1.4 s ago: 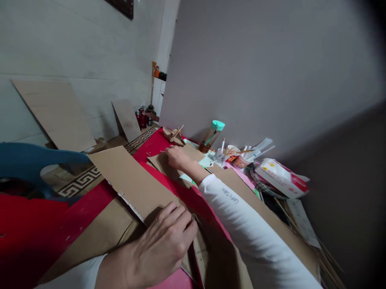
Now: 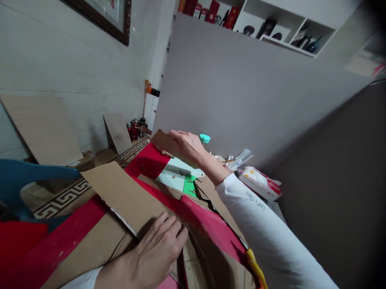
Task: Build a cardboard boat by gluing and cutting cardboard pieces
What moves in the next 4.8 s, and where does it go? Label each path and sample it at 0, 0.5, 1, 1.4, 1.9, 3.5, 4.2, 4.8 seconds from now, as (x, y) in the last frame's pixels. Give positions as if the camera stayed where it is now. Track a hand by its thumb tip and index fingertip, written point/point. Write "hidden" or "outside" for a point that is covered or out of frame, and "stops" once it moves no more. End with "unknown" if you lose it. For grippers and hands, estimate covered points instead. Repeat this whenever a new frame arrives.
red and brown cardboard boat hull: (194, 261) (194, 261) (194, 261) (194, 261) (194, 261) (230, 256) (230, 239) (233, 243)
notched brown cardboard piece: (172, 147) (166, 158) (142, 155) (132, 101) (220, 119) (217, 208) stops
left hand: (173, 246)/(186, 235) (170, 244)/(189, 231) (177, 238)/(191, 226) (177, 239)/(190, 234) (175, 197)/(168, 178) unknown
right hand: (173, 143)/(171, 141) (160, 161)/(160, 154) (132, 148)/(136, 143) (142, 83)/(146, 86) (260, 122)/(274, 127) (255, 273)/(253, 277) (268, 262)/(248, 247) (271, 260)/(250, 249)

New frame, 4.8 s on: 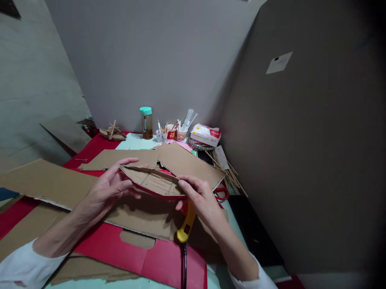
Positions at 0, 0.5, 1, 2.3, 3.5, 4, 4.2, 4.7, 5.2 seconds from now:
red and brown cardboard boat hull: (154, 181) (156, 184) (154, 186) (120, 183) hidden (135, 186) (130, 179) (121, 186) (100, 192)
large red-handled scissors: (221, 193) (221, 193) (221, 193) hidden (266, 187) (169, 188) (163, 182) (186, 203) (165, 221)
left hand: (137, 179)/(138, 160) (130, 176)/(136, 169) (130, 179)/(135, 164) (140, 194)/(133, 190) unknown
right hand: (177, 180)/(170, 181) (181, 180)/(173, 183) (180, 180)/(173, 181) (229, 199)/(219, 198) (294, 182)/(279, 171) (194, 183)/(183, 179) (184, 195)/(172, 185) (176, 224)/(177, 188) (167, 233)/(166, 217)

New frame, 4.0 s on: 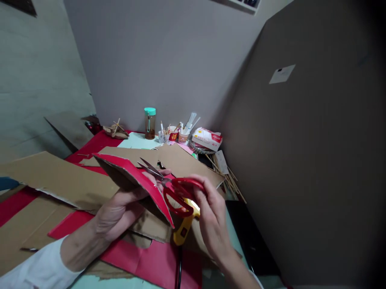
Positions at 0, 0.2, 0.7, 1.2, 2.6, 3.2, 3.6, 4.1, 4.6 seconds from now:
red and brown cardboard boat hull: (136, 183) (131, 176) (123, 181) (103, 185) (123, 190) (97, 193) (91, 191) (97, 190) (101, 190)
large red-handled scissors: (170, 186) (163, 181) (186, 204) (167, 223) (171, 227) (184, 215) (174, 227) stops
left hand: (152, 186)/(149, 178) (149, 180)/(144, 168) (145, 186)/(144, 180) (129, 189)/(137, 190) (144, 188)/(144, 192) (117, 183)/(123, 192) (111, 176)/(114, 185) (116, 178)/(120, 186) (124, 183)/(130, 188)
right hand: (194, 183)/(183, 179) (183, 195)/(172, 185) (173, 224)/(176, 187) (165, 231)/(165, 215) (173, 238)/(165, 216) (168, 238)/(171, 201) (169, 238)/(167, 217) (171, 235)/(166, 217) (177, 234)/(167, 213)

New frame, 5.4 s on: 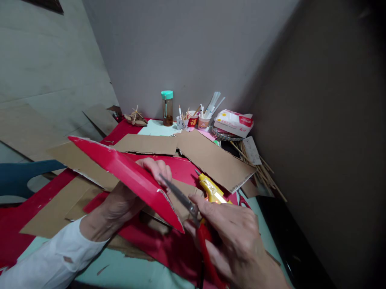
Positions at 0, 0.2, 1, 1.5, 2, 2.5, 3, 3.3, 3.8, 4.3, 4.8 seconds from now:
red and brown cardboard boat hull: (128, 177) (140, 164) (149, 160) (148, 160) (151, 165) (164, 157) (163, 158) (165, 159) (181, 170) (184, 206) (175, 224)
large red-handled scissors: (197, 218) (234, 188) (228, 166) stops
left hand: (152, 173)/(158, 184) (161, 174)/(161, 167) (171, 170)/(167, 167) (179, 185)/(178, 188) (178, 191)/(181, 190) (182, 183)/(180, 180) (180, 187)/(181, 186) (181, 188)/(183, 189) (187, 193)/(182, 199) (190, 196)/(188, 179) (181, 196)/(180, 185)
right hand: (200, 226)/(190, 199) (222, 185)/(221, 176) (185, 186)/(187, 190) (187, 190)/(184, 201) (189, 199)/(183, 208) (191, 188)/(188, 201) (187, 194)/(186, 206) (185, 196)/(184, 209) (189, 184)/(197, 195) (193, 190)/(191, 196) (187, 200)/(189, 212)

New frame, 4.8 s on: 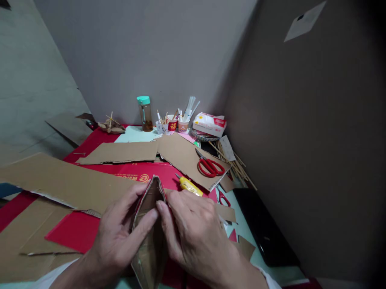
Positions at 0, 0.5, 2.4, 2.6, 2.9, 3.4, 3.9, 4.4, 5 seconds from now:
red and brown cardboard boat hull: (150, 233) (145, 238) (130, 159) (118, 185) (97, 171) (55, 185) (29, 184) (46, 200) (54, 200)
large red-handled scissors: (207, 165) (207, 165) (207, 165) (207, 165) (208, 163) (208, 161) (153, 215) (156, 229) (156, 231)
left hand: (156, 203)/(156, 192) (149, 207)/(156, 205) (158, 196)/(154, 184) (154, 197)/(150, 180) (140, 192)/(137, 181) (122, 192)/(120, 191) (91, 181)/(90, 183) (88, 183)/(81, 198) (97, 183)/(90, 196)
right hand: (160, 206)/(165, 218) (157, 213)/(160, 229) (175, 186)/(185, 189) (161, 196)/(174, 195) (195, 165)/(197, 166) (215, 165)/(214, 161) (156, 266)/(145, 207) (153, 284)/(148, 230) (168, 248)/(151, 238)

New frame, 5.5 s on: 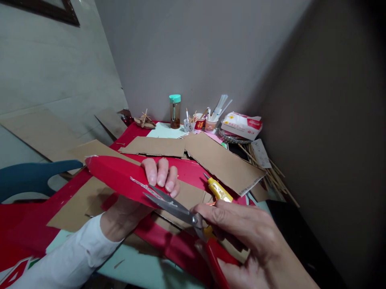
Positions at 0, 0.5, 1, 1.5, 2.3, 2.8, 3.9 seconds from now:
red and brown cardboard boat hull: (130, 181) (127, 182) (129, 185) (132, 189) (129, 189) (136, 192) (136, 187)
large red-handled scissors: (199, 225) (211, 216) (199, 226) (194, 229) (200, 228) (196, 227) (199, 222)
left hand: (156, 172)/(150, 183) (151, 172)/(142, 184) (150, 176)/(152, 185) (154, 193)/(163, 200) (154, 183)/(163, 196) (157, 186)/(168, 199) (165, 189)/(175, 196)
right hand: (208, 234)/(195, 238) (210, 243)/(205, 220) (204, 265)/(196, 230) (191, 243)/(198, 244) (186, 249)/(191, 227) (191, 235)/(200, 242) (189, 235)/(199, 231)

